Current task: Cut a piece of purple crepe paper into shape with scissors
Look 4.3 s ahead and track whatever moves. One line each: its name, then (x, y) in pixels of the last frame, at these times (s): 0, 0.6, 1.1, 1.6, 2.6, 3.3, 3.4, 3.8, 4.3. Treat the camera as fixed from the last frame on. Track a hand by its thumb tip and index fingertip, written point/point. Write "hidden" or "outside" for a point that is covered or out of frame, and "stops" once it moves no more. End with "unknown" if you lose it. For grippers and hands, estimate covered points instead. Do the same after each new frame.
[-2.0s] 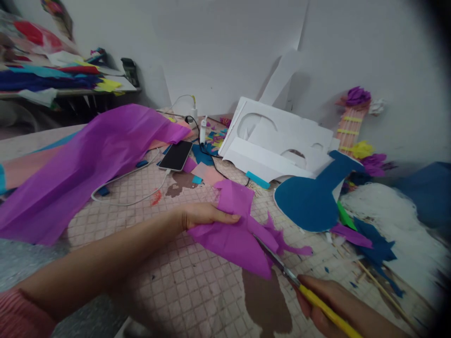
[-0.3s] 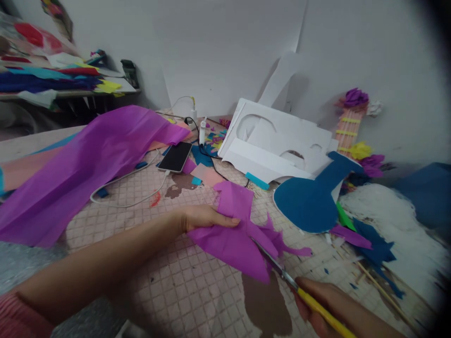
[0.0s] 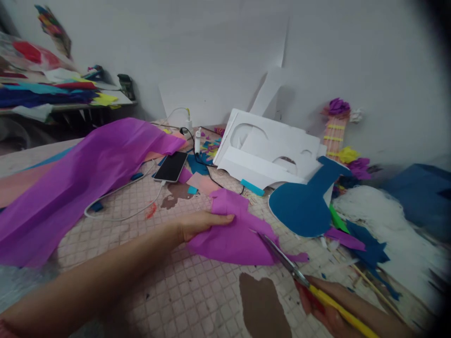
small purple crepe paper piece: (233, 233) (231, 229) (242, 233) (239, 234) (240, 230) (234, 224) (235, 225) (236, 230) (235, 229)
scissors with yellow and red handles: hidden hidden (306, 249) (293, 255) (299, 260) (282, 258) stops
left hand: (235, 219)/(239, 226) (230, 205)/(242, 220) (238, 211)/(256, 230) (238, 216)/(247, 220) (232, 204)/(244, 213) (223, 196)/(232, 196) (223, 196)/(232, 196) (232, 204)/(234, 202) (228, 201)/(239, 204)

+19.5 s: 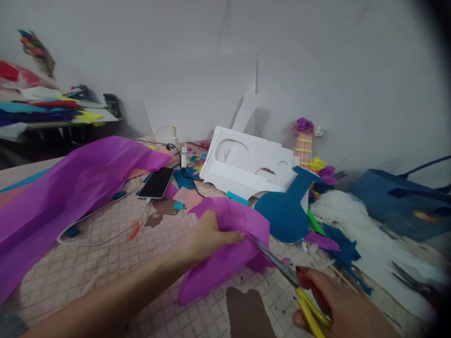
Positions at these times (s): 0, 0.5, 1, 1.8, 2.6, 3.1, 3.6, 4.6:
small purple crepe paper piece: (227, 247) (227, 248) (226, 248) (220, 230) (240, 237) (238, 240) (237, 242) (235, 247)
scissors with yellow and red handles: (296, 284) (295, 283) (295, 284) (286, 270) (285, 244) (288, 248) (290, 280) (288, 270)
left hand: (247, 237)/(241, 231) (248, 237)/(241, 229) (245, 238)/(237, 231) (234, 208)/(230, 206) (235, 223)/(239, 220) (229, 218)/(238, 217) unknown
right hand: (296, 309)/(295, 279) (297, 308)/(294, 278) (298, 312)/(297, 304) (281, 288)/(278, 279) (258, 245)/(260, 241) (270, 250)/(269, 251) (285, 292)/(287, 273) (283, 280)/(288, 263)

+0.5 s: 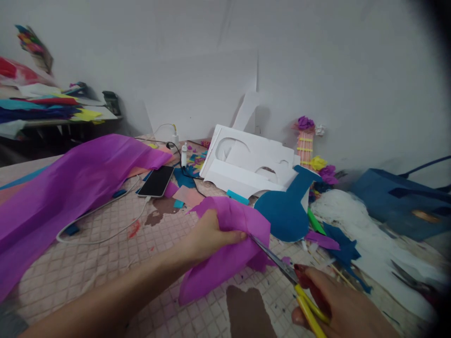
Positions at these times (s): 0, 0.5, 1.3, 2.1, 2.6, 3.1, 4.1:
small purple crepe paper piece: (228, 247) (227, 247) (220, 229) (241, 236) (238, 239) (237, 241) (235, 246)
scissors with yellow and red handles: (295, 282) (295, 283) (286, 269) (286, 243) (289, 247) (290, 279) (288, 269)
left hand: (249, 236)/(241, 228) (245, 237)/(238, 230) (234, 207)/(230, 205) (235, 222)/(240, 219) (229, 217)/(238, 216) unknown
right hand: (297, 306)/(294, 277) (298, 310)/(297, 303) (281, 287)/(278, 278) (259, 244)/(261, 240) (270, 249)/(270, 250) (285, 291)/(287, 272) (283, 279)/(288, 262)

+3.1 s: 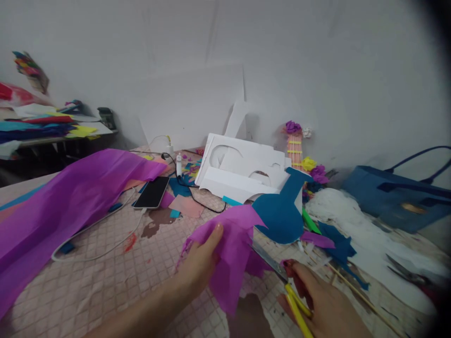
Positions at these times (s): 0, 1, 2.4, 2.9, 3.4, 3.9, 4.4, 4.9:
small purple crepe paper piece: (232, 246) (230, 252) (226, 252) stops
scissors with yellow and red handles: (287, 281) (284, 271) (285, 265) (285, 266) (286, 266) (286, 266) (285, 265) (284, 271)
right hand: (282, 293)/(284, 274) (279, 281)/(283, 264) (284, 275)/(289, 258) (283, 276)/(288, 259) (283, 278)/(288, 260) (284, 277)/(290, 259) (283, 277)/(288, 260) (280, 288)/(284, 279)

